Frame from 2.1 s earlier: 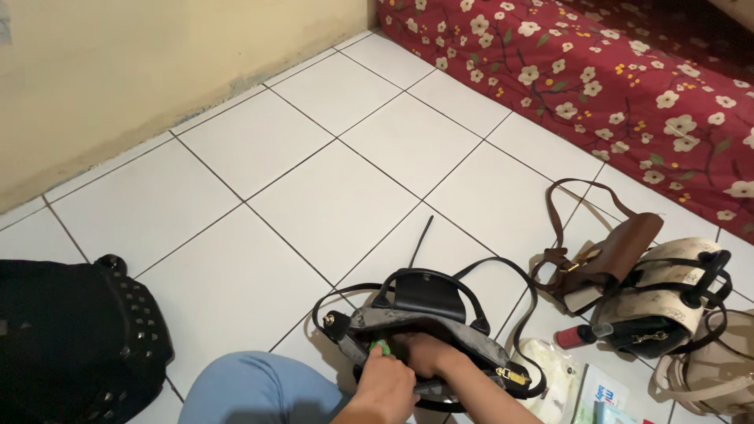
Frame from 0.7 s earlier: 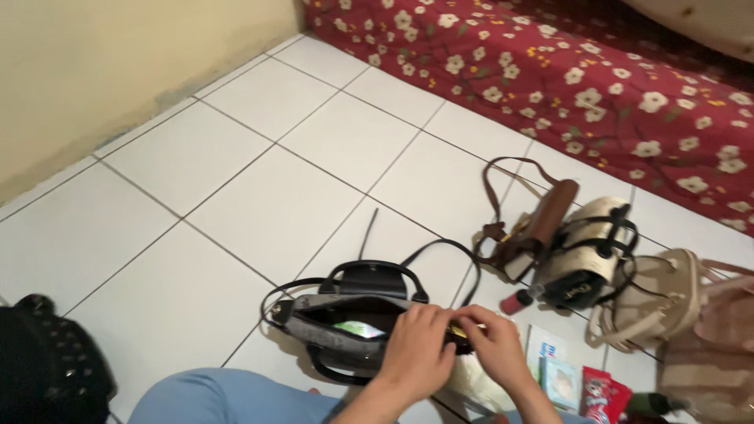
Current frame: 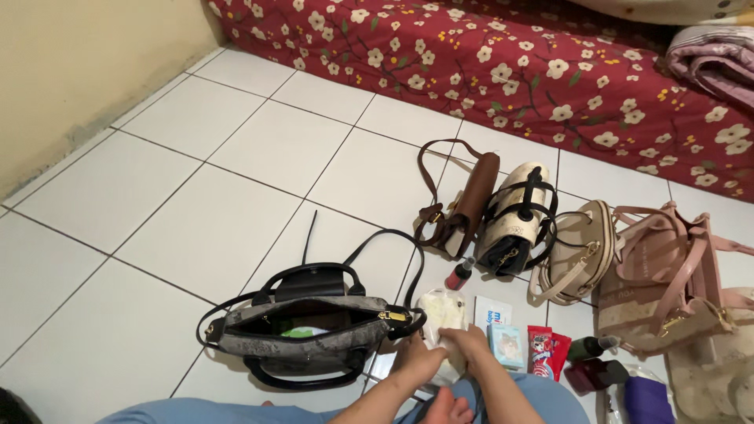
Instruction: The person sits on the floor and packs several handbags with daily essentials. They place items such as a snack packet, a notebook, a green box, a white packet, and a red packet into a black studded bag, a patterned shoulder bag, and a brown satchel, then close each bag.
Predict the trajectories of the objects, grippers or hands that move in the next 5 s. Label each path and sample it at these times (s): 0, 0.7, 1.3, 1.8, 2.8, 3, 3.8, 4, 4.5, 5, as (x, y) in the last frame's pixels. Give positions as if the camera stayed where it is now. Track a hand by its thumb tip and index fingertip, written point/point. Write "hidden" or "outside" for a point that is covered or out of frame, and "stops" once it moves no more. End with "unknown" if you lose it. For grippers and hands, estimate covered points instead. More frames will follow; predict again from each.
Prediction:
gray patterned handbag with black straps: (303, 330) (294, 325) (324, 331) (324, 333) (331, 332) (331, 330) (324, 332) stops
soft white packet: (443, 329) (409, 283) (269, 351) (271, 357) (290, 350) (293, 347) (305, 336) (311, 335) (319, 335) (321, 337)
left hand: (446, 352)/(419, 325) (362, 322)/(362, 311) (301, 357)/(304, 345) (303, 368)/(303, 358) (306, 382)/(292, 389) (303, 377)/(301, 350) (306, 347)/(297, 341) (301, 344)/(303, 326) (305, 344)/(301, 335) (299, 340)/(301, 329)
right hand: (440, 330)/(446, 327) (423, 291)/(428, 273) (322, 349)/(297, 326) (313, 371)/(292, 347) (314, 337)/(321, 330) (317, 345)/(322, 338) (333, 342)/(337, 332) (328, 333)/(337, 326) (345, 328)/(354, 327) (336, 344)/(339, 336)

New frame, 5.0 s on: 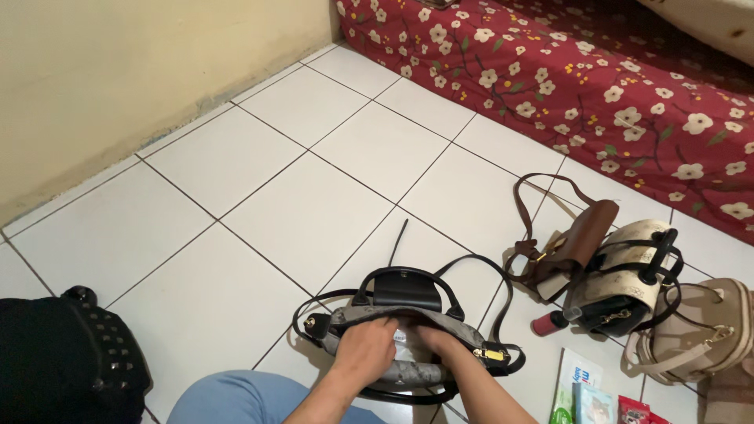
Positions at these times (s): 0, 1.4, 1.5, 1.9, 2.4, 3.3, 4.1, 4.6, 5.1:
gray patterned handbag with black straps: (401, 337) (402, 336) (402, 338) (401, 329) (414, 326) (414, 326) (399, 337) stops
soft white packet: (405, 345) (395, 341) (397, 341) (385, 331) (385, 331) (385, 331) hidden hidden hidden
small pink bottle with black cap: (549, 323) (549, 323) (549, 323) (549, 323) (542, 320) (525, 314) (401, 327) (402, 332) (409, 330)
left hand: (389, 344)/(392, 334) (384, 346)/(379, 336) (394, 347)/(384, 342) (491, 335)/(490, 325) (574, 329)/(592, 303) (503, 298)/(502, 283) (379, 336)/(378, 320) (389, 335)/(386, 326) (476, 358)/(476, 338)
right hand: (409, 355)/(410, 346) (405, 343)/(409, 345) (404, 344)/(408, 338) (500, 328)/(492, 319) (570, 337)/(586, 318) (511, 328)/(531, 300) (404, 345)/(405, 322) (416, 338)/(415, 332) (492, 340)/(500, 318)

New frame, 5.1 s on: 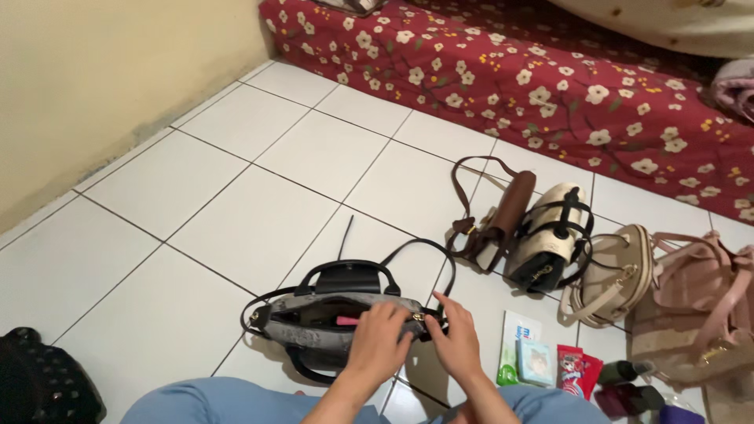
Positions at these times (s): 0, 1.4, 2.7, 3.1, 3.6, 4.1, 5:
gray patterned handbag with black straps: (339, 324) (338, 325) (345, 331) (352, 333) (349, 328) (345, 328) (368, 322)
left hand: (410, 335)/(408, 316) (415, 327)/(405, 322) (330, 304)/(316, 289) (333, 279)/(311, 274) (330, 292)/(313, 266) (312, 375)/(341, 337) (346, 323)/(309, 319)
right hand: (428, 316)/(434, 295) (433, 311)/(436, 312) (416, 300)/(416, 281) (389, 288)/(390, 274) (392, 268)/(393, 256) (396, 262)/(397, 251) (420, 278)/(414, 274)

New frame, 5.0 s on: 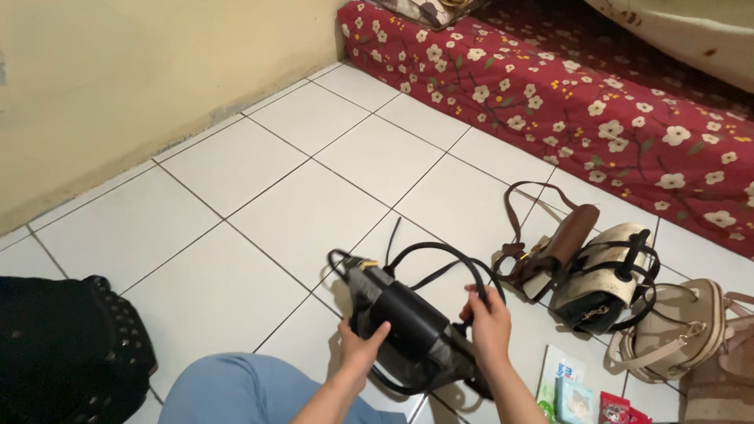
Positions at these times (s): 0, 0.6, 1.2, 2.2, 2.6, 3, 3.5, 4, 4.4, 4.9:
gray patterned handbag with black straps: (410, 329) (403, 308) (395, 328) (399, 324) (409, 321) (408, 327) (408, 326) (405, 322) (403, 316) (396, 319)
left hand: (387, 326)/(350, 316) (394, 305)/(355, 281) (370, 333)/(348, 315) (376, 318)/(344, 306) (394, 298)/(357, 264) (371, 307)/(358, 306) (356, 298)/(372, 292) (383, 332)/(372, 329) (355, 337)/(338, 330) (228, 318)/(228, 329)
right hand: (470, 295)/(464, 290) (399, 346)/(396, 316) (459, 294)/(484, 301) (476, 224)/(471, 231) (454, 233)/(452, 235) (454, 263)/(453, 250) (435, 326)/(425, 315) (400, 325)/(389, 314) (370, 365)/(380, 299) (409, 300)/(417, 298)

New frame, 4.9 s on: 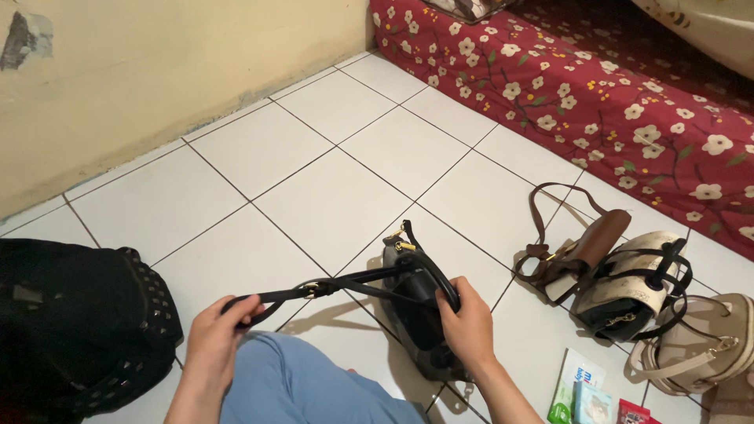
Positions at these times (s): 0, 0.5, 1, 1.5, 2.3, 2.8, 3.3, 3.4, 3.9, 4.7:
gray patterned handbag with black straps: (424, 311) (432, 311) (433, 322) (436, 321) (442, 321) (438, 320) stops
left hand: (256, 297)/(256, 308) (375, 288)/(373, 289) (384, 284)/(383, 274) (440, 324)/(443, 306) (461, 301)/(413, 257) (448, 277)/(438, 276) (447, 277)/(437, 274) (447, 279)/(437, 275) (441, 283)/(433, 275) (436, 329)/(428, 301)
right hand: (439, 293)/(446, 292) (382, 317)/(399, 264) (477, 240)/(462, 250) (488, 217)/(469, 227) (520, 211)/(501, 217) (504, 235)/(473, 269) (457, 288)/(459, 251) (455, 280)/(451, 256) (440, 305)/(431, 297) (435, 312)/(431, 295)

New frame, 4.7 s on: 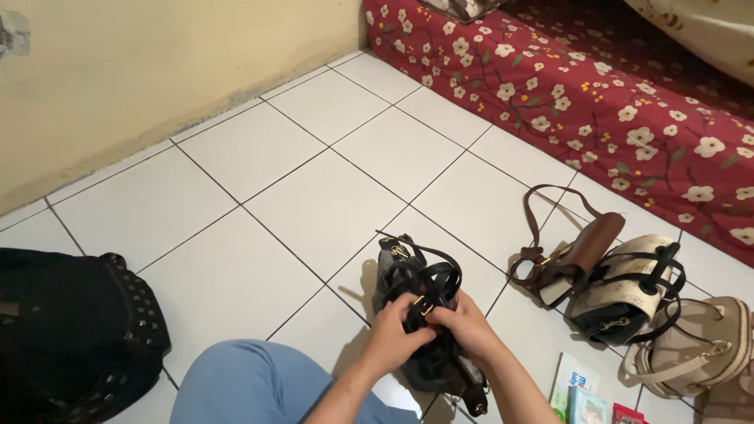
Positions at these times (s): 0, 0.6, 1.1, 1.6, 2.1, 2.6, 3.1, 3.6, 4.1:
gray patterned handbag with black straps: (429, 326) (430, 323) (431, 325) (427, 324) (430, 326) (431, 327) (432, 327) (427, 324) (415, 317)
left hand: (432, 333)/(424, 304) (368, 316)/(364, 336) (376, 346)/(365, 329) (451, 308)/(453, 297) (402, 313)/(398, 308) (446, 350)/(469, 304) (440, 350)/(427, 300) (422, 334)/(421, 325) (422, 351)/(421, 339)
right hand: (431, 315)/(427, 298) (446, 313)/(452, 266) (440, 311)/(449, 277) (424, 322)/(429, 285) (459, 287)/(446, 296) (437, 312)/(426, 322) (449, 302)/(434, 327) (454, 341)/(446, 329) (430, 333)/(437, 303)

